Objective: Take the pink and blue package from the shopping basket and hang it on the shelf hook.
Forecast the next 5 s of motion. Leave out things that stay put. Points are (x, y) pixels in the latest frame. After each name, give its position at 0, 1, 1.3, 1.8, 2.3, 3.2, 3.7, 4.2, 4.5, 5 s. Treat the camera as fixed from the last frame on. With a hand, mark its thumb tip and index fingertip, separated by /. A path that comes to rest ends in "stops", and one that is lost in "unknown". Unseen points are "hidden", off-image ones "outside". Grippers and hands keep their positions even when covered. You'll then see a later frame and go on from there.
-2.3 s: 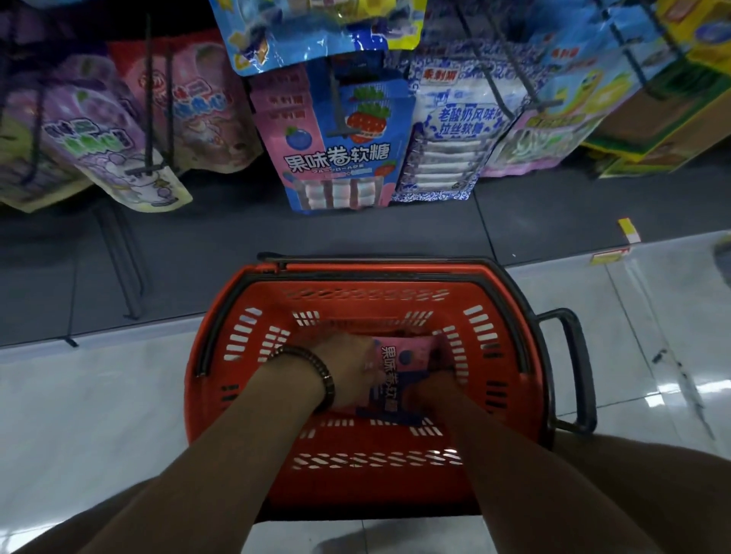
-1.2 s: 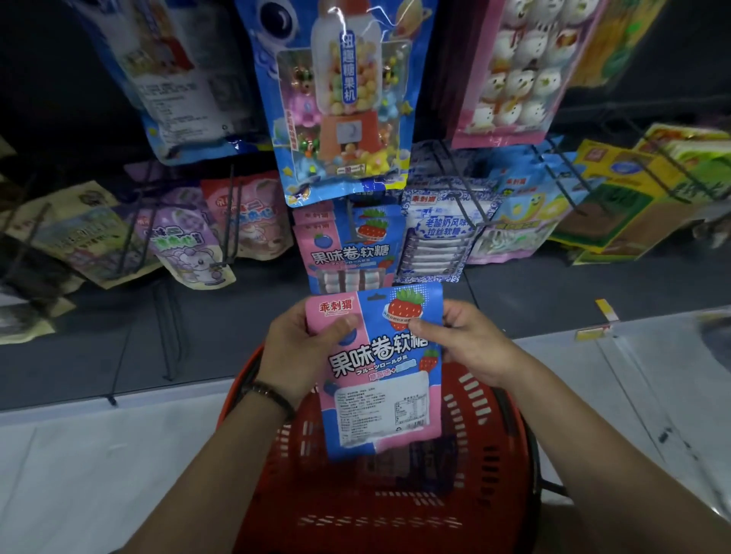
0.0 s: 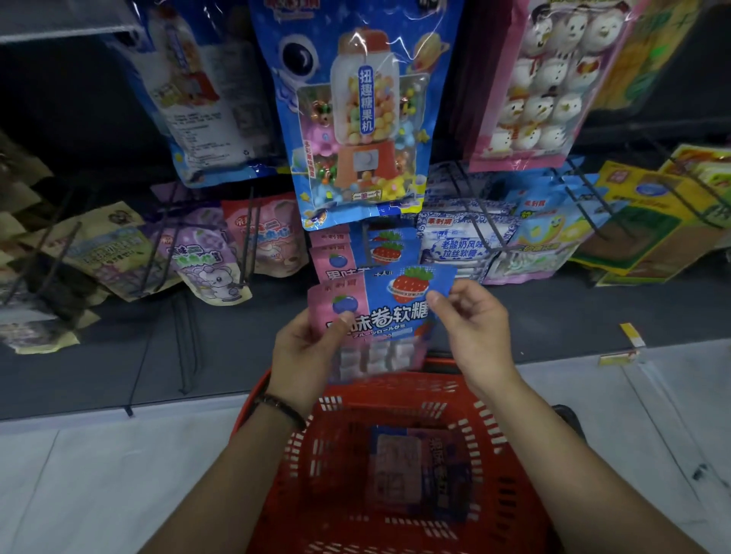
pink and blue fruit roll candy package: (377, 323) (369, 285) (367, 288) (367, 276) (364, 265) stops
pink and blue fruit roll candy package: (420, 472) (420, 472) (420, 472) (420, 472) (412, 469) (417, 463) (400, 439) (401, 388) (408, 375) (384, 373)
left hand: (346, 319)/(350, 308) (330, 265)/(338, 268) (330, 258)/(338, 264) (331, 273)/(318, 287) (399, 448)/(396, 446) (396, 436)/(382, 432) (402, 422)/(390, 414) (374, 371)/(380, 362) (384, 365)/(335, 331) (366, 360)/(377, 348)
right hand: (430, 296)/(439, 302) (406, 260)/(406, 273) (402, 252)/(402, 272) (419, 273)/(431, 283) (431, 457)/(435, 452) (423, 437)/(431, 437) (407, 401)/(401, 393) (442, 358)/(435, 352) (439, 346)/(435, 336) (406, 348)/(403, 341)

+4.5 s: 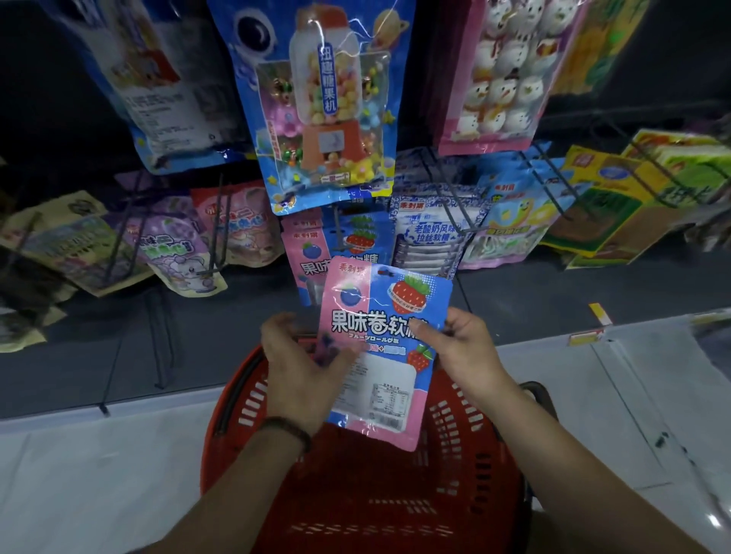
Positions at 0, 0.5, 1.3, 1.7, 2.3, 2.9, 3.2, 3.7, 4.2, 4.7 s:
pink and blue fruit roll candy package: (378, 351) (355, 351) (353, 289) (343, 285) (338, 278) (340, 276) (339, 274) (341, 268) (336, 248) (336, 230)
left hand: (358, 346)/(309, 314) (340, 342)/(351, 330) (310, 281)/(317, 270) (300, 280)/(310, 277) (302, 256)/(316, 264) (305, 250)/(317, 255) (304, 248)/(315, 254) (333, 318)/(318, 283) (341, 288)/(324, 235) (341, 250)/(320, 208)
right hand: (412, 326)/(408, 316) (380, 328)/(377, 322) (400, 271)/(395, 278) (388, 271)/(379, 269) (378, 244)/(383, 269) (385, 246)/(375, 257) (382, 245)/(373, 258) (357, 298)/(366, 269) (343, 273)/(352, 222) (337, 245)/(347, 202)

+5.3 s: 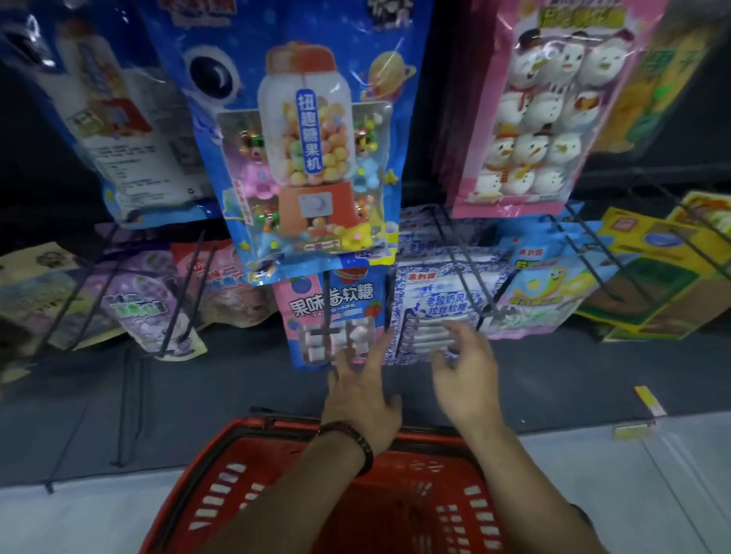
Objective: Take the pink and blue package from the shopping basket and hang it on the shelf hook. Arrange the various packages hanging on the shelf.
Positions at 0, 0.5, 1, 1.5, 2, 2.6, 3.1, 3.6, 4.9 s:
blue and white yogurt candy package: (442, 311) (453, 296) (455, 273) (452, 280) stops
blue candy machine toy bag: (299, 131) (299, 131) (299, 131) (299, 131) (299, 131) (300, 121) (300, 108) outside hidden
left hand: (397, 392)/(392, 323) (439, 361)/(438, 282) (445, 323)/(431, 258) (432, 379)/(429, 369) (364, 411)/(383, 318) (310, 255)/(297, 128) (303, 254)/(292, 124) outside unknown
right hand: (436, 349)/(440, 322) (460, 319)/(465, 278) (448, 308)/(455, 271) (444, 357)/(440, 324) (398, 367)/(390, 287) (323, 213)/(325, 110) (340, 226)/(319, 108) (257, 248)/(223, 21) unknown

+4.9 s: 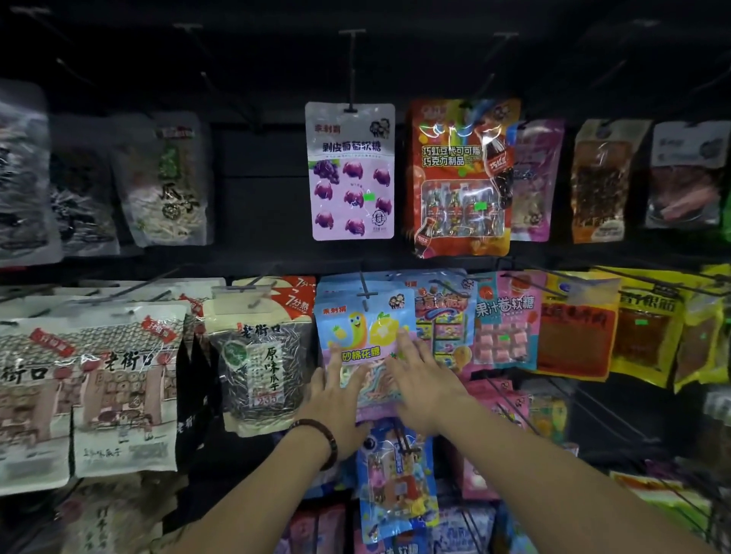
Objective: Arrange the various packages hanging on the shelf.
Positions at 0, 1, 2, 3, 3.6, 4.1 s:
left hand: (369, 428)/(364, 364) (334, 410)/(326, 366) (276, 383)/(266, 328) (165, 432)/(125, 358) (154, 432)/(136, 331) (156, 428)/(142, 358)
right hand: (399, 405)/(390, 351) (360, 412)/(351, 360) (284, 381)/(280, 327) (156, 427)/(158, 359) (139, 412)/(162, 333) (150, 421)/(158, 355)

